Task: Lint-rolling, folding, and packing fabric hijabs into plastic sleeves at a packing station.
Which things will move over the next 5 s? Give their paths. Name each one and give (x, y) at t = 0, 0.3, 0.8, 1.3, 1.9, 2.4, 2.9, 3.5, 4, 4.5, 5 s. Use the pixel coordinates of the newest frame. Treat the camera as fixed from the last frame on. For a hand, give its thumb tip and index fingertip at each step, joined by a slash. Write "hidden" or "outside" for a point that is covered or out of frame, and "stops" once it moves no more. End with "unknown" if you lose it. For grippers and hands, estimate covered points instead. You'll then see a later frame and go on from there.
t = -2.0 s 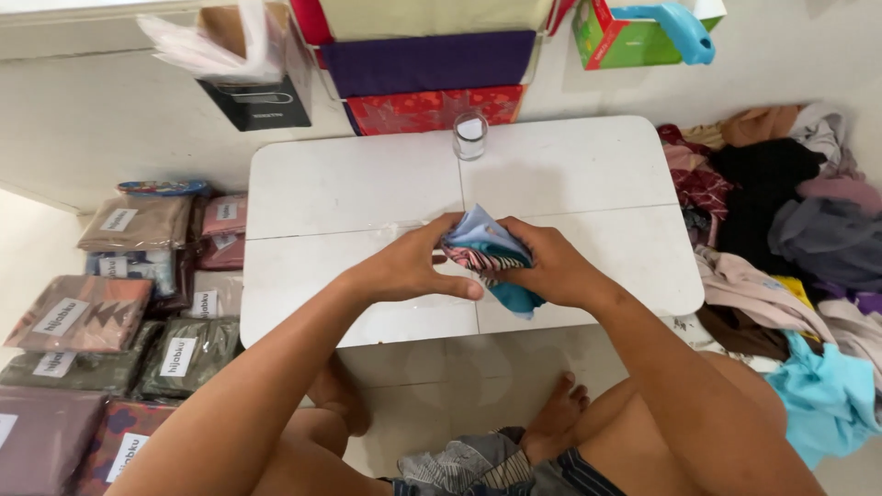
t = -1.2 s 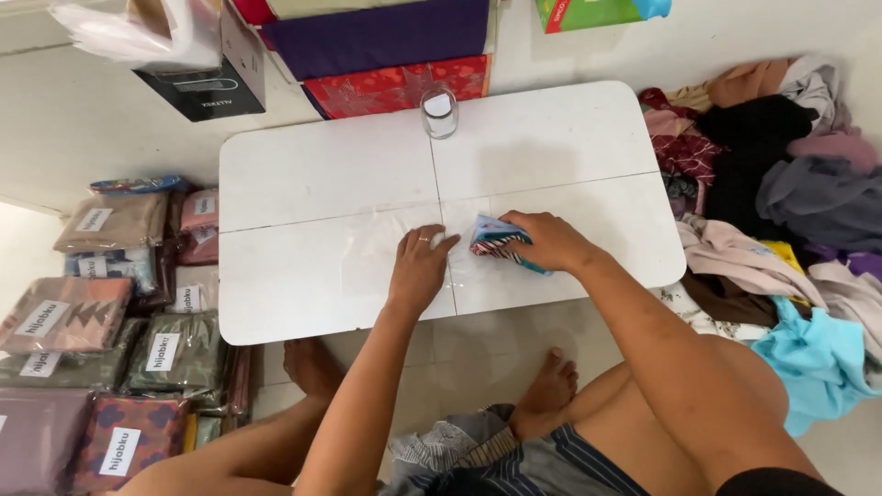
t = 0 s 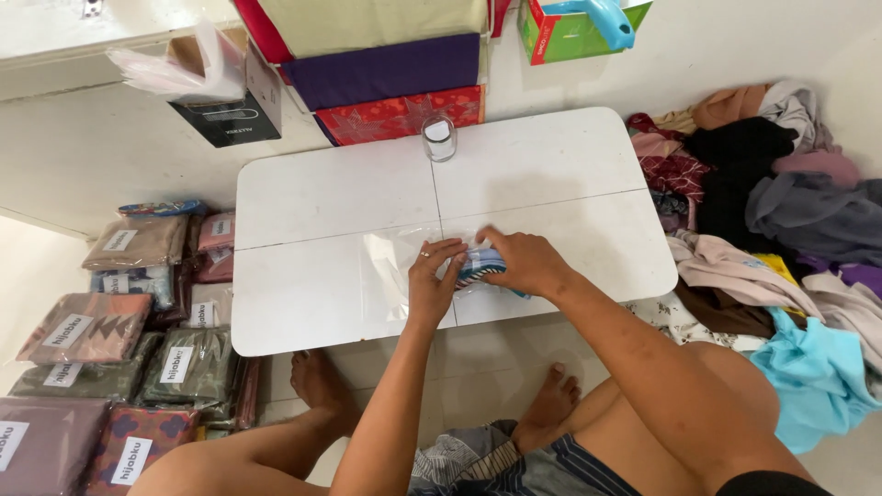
folded blue and teal patterned hijab: (485, 266) (481, 258) (463, 278) (465, 284) (458, 261) (447, 250) (457, 249) (463, 267) (454, 270) (438, 264) (432, 258)
clear plastic sleeve: (411, 273) (409, 248) (401, 259) (418, 259) (420, 252) (403, 250) (414, 244) (413, 253) (418, 259) (396, 257) (389, 251)
left hand: (465, 254)/(468, 245) (451, 255)/(432, 232) (404, 286)/(447, 256) (400, 266)/(447, 252) (407, 268)/(443, 246) (389, 258)/(431, 231) (405, 251)/(448, 226) (422, 253)/(438, 231) (406, 263)/(450, 244) (373, 271)/(425, 240) (368, 270)/(439, 230)
right hand: (487, 278)/(483, 245) (478, 270)/(477, 239) (463, 303)/(467, 216) (471, 275)/(464, 231) (456, 288)/(481, 246) (460, 331)/(450, 259) (456, 338)/(454, 250) (460, 315)/(444, 251) (465, 308)/(430, 258) (452, 314)/(443, 273) (454, 303)/(441, 271)

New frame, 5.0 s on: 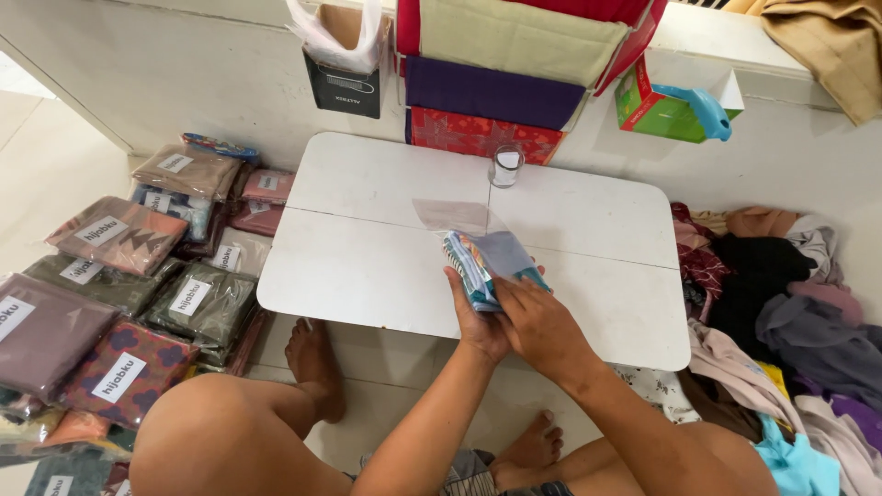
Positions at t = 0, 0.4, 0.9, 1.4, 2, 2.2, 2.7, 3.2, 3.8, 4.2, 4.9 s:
folded blue and teal patterned hijab: (489, 267) (507, 269) (592, 294) (590, 233) (530, 214) (510, 211) (476, 235) (446, 270) (440, 268) (437, 270) (430, 267)
clear plastic sleeve: (477, 245) (498, 249) (588, 295) (581, 256) (530, 192) (534, 186) (487, 198) (460, 256) (457, 261) (455, 262) (448, 259)
white hijabku label card: hidden hidden hidden hidden hidden hidden hidden hidden (510, 159) (508, 164) (512, 211)
left hand: (434, 260)/(502, 244) (448, 244)/(512, 246) (548, 336)/(537, 245) (557, 230)/(539, 198) (509, 177)/(509, 170) (511, 165)/(508, 157) (460, 235)/(464, 218) (426, 263)/(420, 232) (431, 284)/(441, 276) (437, 286)/(443, 274) (498, 213)/(497, 211)
right hand: (496, 316)/(493, 283) (530, 336)/(520, 262) (622, 310)/(616, 238) (601, 267)/(605, 226) (574, 227)/(574, 182) (514, 283)/(525, 195) (508, 220)/(508, 218) (510, 253)/(550, 271) (518, 162)/(515, 152) (515, 161)/(513, 163) (513, 216)/(522, 175)

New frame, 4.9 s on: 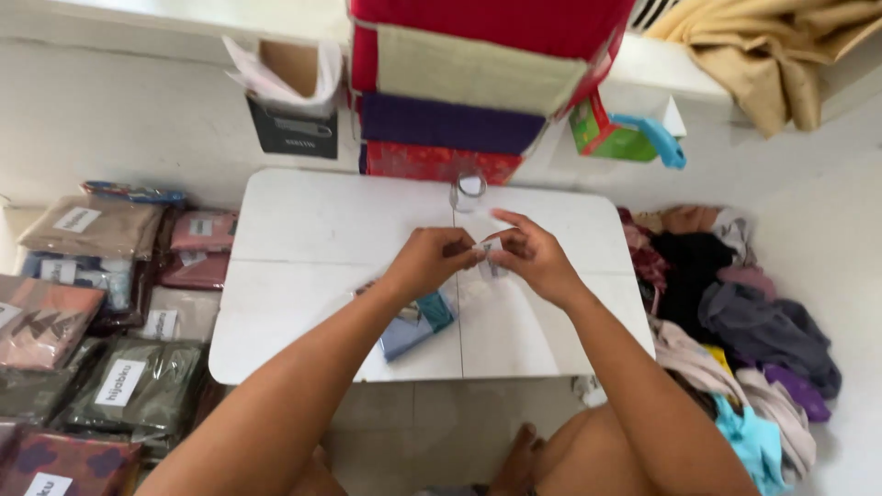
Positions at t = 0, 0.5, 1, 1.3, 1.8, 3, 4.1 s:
folded blue and teal patterned hijab: (411, 321) (413, 313) (409, 309) (407, 309) (400, 321) (428, 291) (443, 298)
clear plastic sleeve: (429, 310) (433, 302) (431, 296) (428, 296) (418, 307) (443, 274) (456, 276)
white hijabku label card: (489, 254) (520, 271) (496, 273) (480, 262) (461, 283) (465, 263) (479, 269)
left hand: (476, 258)/(474, 255) (419, 317)/(411, 263) (405, 308)/(393, 259) (398, 306)/(385, 261) (406, 302)/(387, 287) (444, 260)/(424, 258) (459, 257)/(429, 256)
right hand: (491, 259)/(493, 215) (522, 266)/(525, 258) (498, 263)/(499, 261) (482, 239)/(481, 254) (469, 286)/(462, 279) (481, 276)/(476, 258) (478, 291)/(477, 267)

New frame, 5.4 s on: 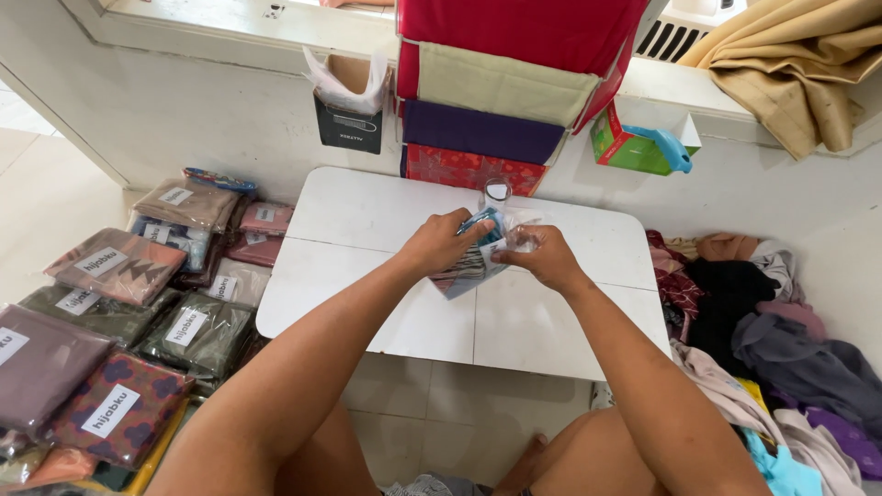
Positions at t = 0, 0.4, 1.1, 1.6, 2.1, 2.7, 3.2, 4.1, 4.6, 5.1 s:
folded blue and teal patterned hijab: (469, 256) (469, 257) (475, 252) (479, 256) (469, 268) (476, 263) (482, 262) (479, 286) (483, 285) (478, 299)
clear plastic sleeve: (481, 249) (483, 247) (500, 229) (489, 244) (477, 253) (485, 245) (488, 251) (483, 266) (483, 285) (478, 299)
white hijabku label card: (493, 251) (491, 247) (486, 247) (480, 263) (465, 275) (474, 267) (481, 271) (481, 291) (483, 288) (474, 284)
left hand: (491, 223)/(472, 234) (495, 259)/(474, 232) (476, 256)/(470, 231) (483, 252)/(478, 234) (467, 269)/(465, 249) (470, 259)/(469, 243) (461, 251)/(467, 240) (456, 241)/(439, 223) (472, 274)/(459, 257) (459, 286)/(431, 262)
right hand: (493, 260)/(499, 251) (495, 260)/(498, 247) (550, 221)/(582, 179) (513, 271)/(509, 240) (528, 255)/(528, 233) (510, 281)/(513, 221) (518, 262)/(514, 248) (519, 259)/(536, 237) (507, 302)/(514, 264) (497, 288)/(504, 272)

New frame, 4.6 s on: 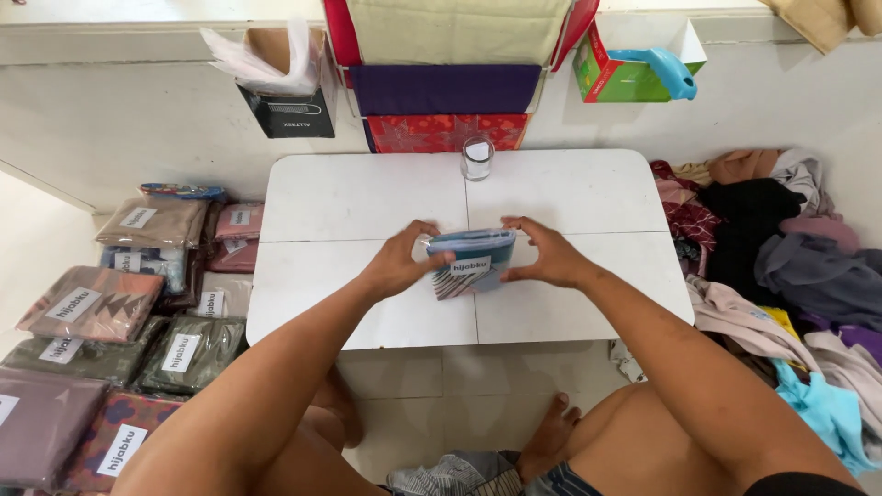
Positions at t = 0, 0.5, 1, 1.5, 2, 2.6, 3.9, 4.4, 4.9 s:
folded blue and teal patterned hijab: (470, 263) (472, 271) (469, 273) (464, 277) (481, 199) (117, 387) outside outside hidden
clear plastic sleeve: (470, 263) (472, 271) (469, 273) (464, 277) (481, 199) (117, 387) outside outside hidden
white hijabku label card: (470, 266) (465, 256) (473, 261) (460, 263) (479, 180) (117, 387) outside outside hidden
left hand: (454, 256)/(439, 237) (449, 261)/(416, 239) (469, 296)/(464, 252) (464, 275)/(412, 234) (466, 207)/(421, 165) (116, 432)/(66, 412) outside outside unknown
right hand: (499, 277)/(502, 231) (488, 259)/(495, 238) (479, 281)/(486, 239) (477, 269)/(509, 242) (501, 198)/(540, 149) (441, 218)/(435, 166) (527, 263)/(516, 232) (514, 265)/(508, 229) (353, 267)/(339, 238)

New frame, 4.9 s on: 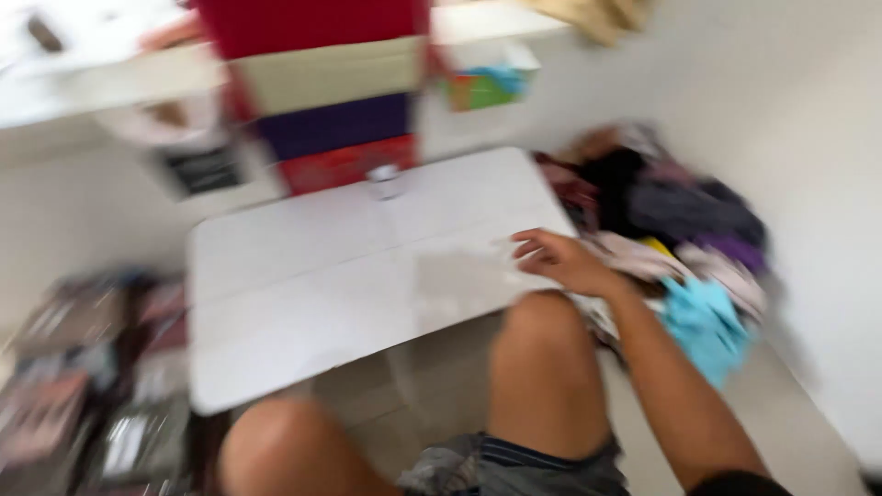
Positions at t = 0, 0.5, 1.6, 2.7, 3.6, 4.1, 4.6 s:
dark grey sheer hijab: (696, 214) (696, 214) (628, 267) (656, 301) (645, 307) (615, 280) (598, 290)
right hand: (526, 267)/(517, 240) (591, 258)/(593, 252) (551, 350)/(541, 340) (754, 283)/(739, 283) (760, 319)/(759, 286) outside (758, 339)/(752, 330)

